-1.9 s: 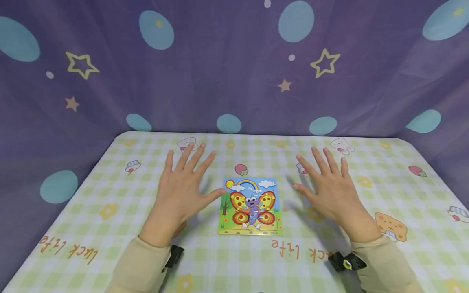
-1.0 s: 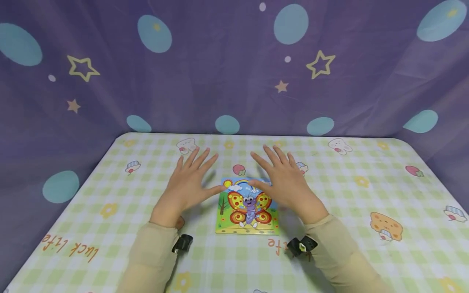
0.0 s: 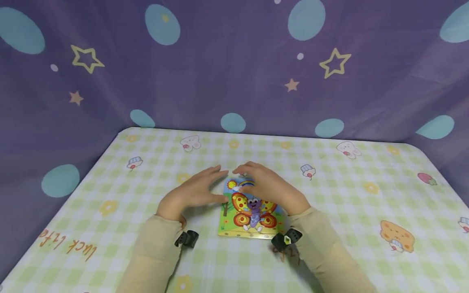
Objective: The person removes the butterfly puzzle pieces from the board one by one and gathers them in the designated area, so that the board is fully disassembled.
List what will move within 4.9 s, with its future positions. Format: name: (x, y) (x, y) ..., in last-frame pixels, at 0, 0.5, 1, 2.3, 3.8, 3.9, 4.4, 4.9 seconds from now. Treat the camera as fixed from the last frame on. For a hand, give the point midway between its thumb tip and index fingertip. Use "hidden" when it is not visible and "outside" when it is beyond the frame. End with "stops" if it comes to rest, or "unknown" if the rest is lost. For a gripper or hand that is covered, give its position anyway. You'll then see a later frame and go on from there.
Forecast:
sun puzzle piece: (237, 189) (236, 189) (237, 189) (239, 186) (287, 169) (291, 168) (292, 170) (293, 173)
right hand: (230, 182) (231, 188) (231, 188) (235, 186) (280, 161) (283, 160) (284, 162) (283, 166)

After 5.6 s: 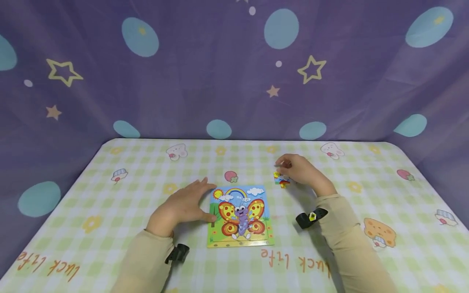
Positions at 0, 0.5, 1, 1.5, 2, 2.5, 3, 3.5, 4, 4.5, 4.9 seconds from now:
rainbow puzzle piece: (239, 195) (239, 195) (239, 195) (239, 195) (237, 196) (237, 196) (237, 196) (237, 194) (239, 193) (242, 186) (258, 177)
right hand: (272, 168) (256, 169) (237, 182) (227, 197) (225, 201) (225, 201) (224, 200) (227, 198) (232, 197) (238, 185) (255, 173)

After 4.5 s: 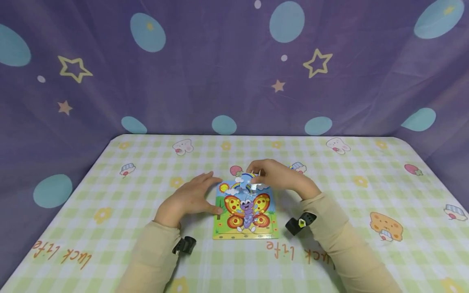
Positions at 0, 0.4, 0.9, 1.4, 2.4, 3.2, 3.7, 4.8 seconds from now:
rainbow puzzle piece: (248, 180) (264, 171) (290, 165) (303, 166) (304, 170) (308, 172) stops
right hand: (243, 180) (260, 168) (283, 161) (297, 161) (299, 169) (292, 163) (279, 169) (254, 193)

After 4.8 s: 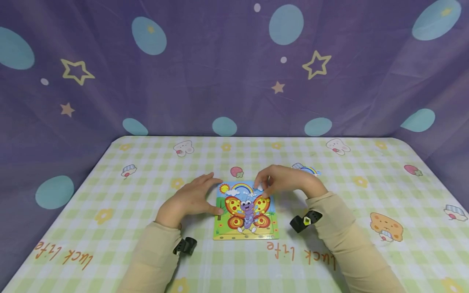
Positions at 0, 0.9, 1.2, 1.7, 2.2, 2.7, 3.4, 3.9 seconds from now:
cloud and wing tip puzzle piece: (262, 190) (262, 190) (262, 190) (262, 190) (261, 189) (263, 188) (278, 178) (295, 172)
right hand: (254, 193) (252, 198) (252, 198) (253, 198) (252, 194) (258, 188) (273, 172) (290, 167)

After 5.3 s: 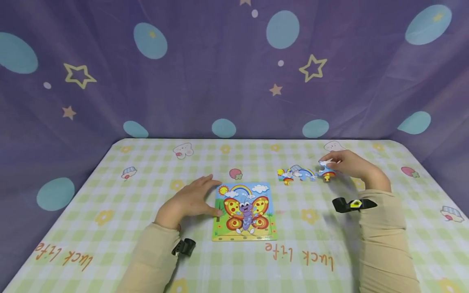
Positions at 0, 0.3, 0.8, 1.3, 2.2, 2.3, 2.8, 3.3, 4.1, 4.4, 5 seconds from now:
right hand: (318, 164) (321, 169) (320, 169) (301, 164) (266, 175) (263, 177) (244, 189) (231, 195) (220, 206) (219, 208) (221, 202)

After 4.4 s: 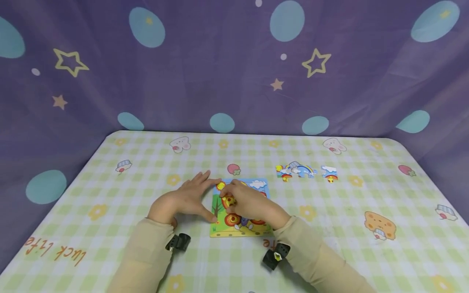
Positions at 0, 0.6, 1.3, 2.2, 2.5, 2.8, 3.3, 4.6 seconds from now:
tree and wing puzzle piece: (225, 204) (225, 203) (226, 202) (232, 196) (245, 189) (258, 181) (274, 178) (287, 187)
right hand: (217, 204) (219, 198) (219, 198) (228, 189) (239, 182) (253, 175) (270, 172) (282, 183)

